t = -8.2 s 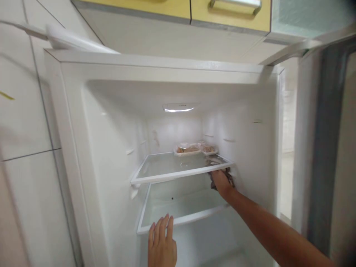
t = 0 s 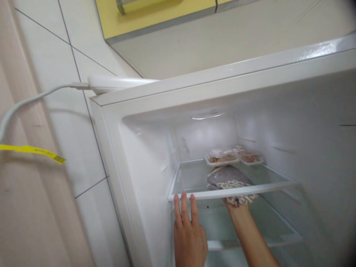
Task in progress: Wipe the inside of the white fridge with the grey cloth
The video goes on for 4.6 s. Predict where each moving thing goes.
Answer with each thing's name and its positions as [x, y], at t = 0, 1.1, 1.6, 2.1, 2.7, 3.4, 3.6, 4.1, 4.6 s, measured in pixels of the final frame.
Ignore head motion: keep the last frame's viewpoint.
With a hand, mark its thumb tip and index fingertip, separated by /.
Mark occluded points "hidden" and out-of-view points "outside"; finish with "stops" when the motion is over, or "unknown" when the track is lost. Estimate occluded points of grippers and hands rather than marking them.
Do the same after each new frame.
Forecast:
grey patterned cloth: hidden hidden hidden [307, 171] [250, 167] [243, 166] [232, 168] [227, 177] [232, 173]

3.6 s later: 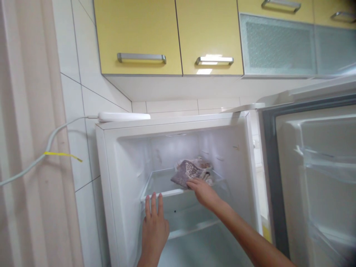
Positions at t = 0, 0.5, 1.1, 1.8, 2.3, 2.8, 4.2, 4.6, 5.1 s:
grey patterned cloth: [190, 173] [186, 179] [191, 177] [209, 178] [171, 186] [151, 187] [163, 175] [163, 185] [161, 175]
left hand: [159, 217]/[161, 194] [159, 216]/[160, 195] [157, 217]/[160, 195] [158, 217]/[161, 195] [157, 219]/[155, 197] [163, 189]/[166, 178] [172, 173]/[168, 172] [172, 185]/[167, 181] [169, 172]/[166, 172]
right hand: [196, 189]/[185, 185] [196, 179]/[193, 177] [202, 167]/[198, 165] [203, 178]/[204, 176] [159, 197]/[160, 185] [164, 185]/[160, 181] [203, 188]/[197, 184] stops

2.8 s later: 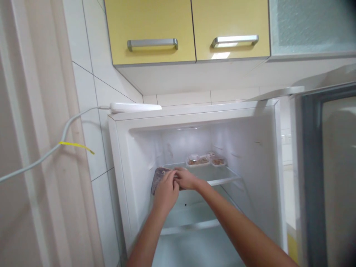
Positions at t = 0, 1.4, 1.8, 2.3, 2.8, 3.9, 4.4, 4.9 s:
grey patterned cloth: [162, 179] [174, 168] [174, 179] [171, 168] [173, 167] [214, 181] [174, 185] [174, 177]
left hand: [174, 182]/[177, 172] [183, 167]/[178, 166] [183, 179]/[178, 174] [180, 166]/[177, 165] [181, 165]/[178, 165] [227, 185]/[218, 172] [181, 193]/[177, 177] [170, 186]/[177, 176]
right hand: [175, 179]/[171, 174] [216, 185]/[210, 179] [217, 185]/[211, 178] [217, 186]/[212, 179] [217, 187]/[211, 179] [232, 180]/[229, 167] [219, 177]/[215, 176] [219, 179]/[215, 176]

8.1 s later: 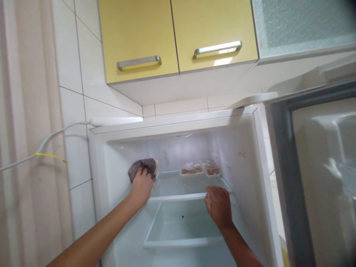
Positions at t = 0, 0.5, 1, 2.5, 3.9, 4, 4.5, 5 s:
grey patterned cloth: [143, 171] [131, 167] [150, 152] [147, 170] [202, 147] [199, 148] [170, 148] [166, 160]
left hand: [150, 184]/[151, 183] [138, 178]/[142, 169] [157, 159]/[157, 156] [152, 179]/[154, 176] [207, 154]/[210, 152] [202, 152]/[206, 149] [175, 152]/[171, 145] [170, 161]/[169, 157]

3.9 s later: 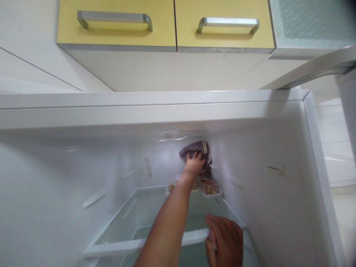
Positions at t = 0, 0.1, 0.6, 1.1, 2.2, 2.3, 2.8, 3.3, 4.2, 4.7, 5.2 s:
grey patterned cloth: [196, 155] [192, 155] [155, 154] [149, 170] [169, 153] [184, 153] [182, 161] [149, 163] [204, 162] [227, 160] [232, 169]
left hand: [202, 164]/[206, 161] [196, 161]/[201, 158] [162, 159]/[157, 151] [154, 172]/[153, 166] [172, 159]/[176, 152] [185, 159]/[190, 152] [182, 166]/[188, 163] [156, 165]/[144, 160] [206, 160]/[205, 155] [230, 161]/[227, 149] [244, 175]/[239, 160]
right hand: [213, 233]/[205, 222] [213, 233]/[204, 222] [213, 232]/[204, 222] [212, 232]/[204, 222] [213, 232]/[205, 222] [213, 232]/[205, 222] [213, 231]/[205, 223] [213, 231]/[204, 222] [213, 231]/[204, 221] [215, 220]/[206, 194] [216, 226]/[202, 203]

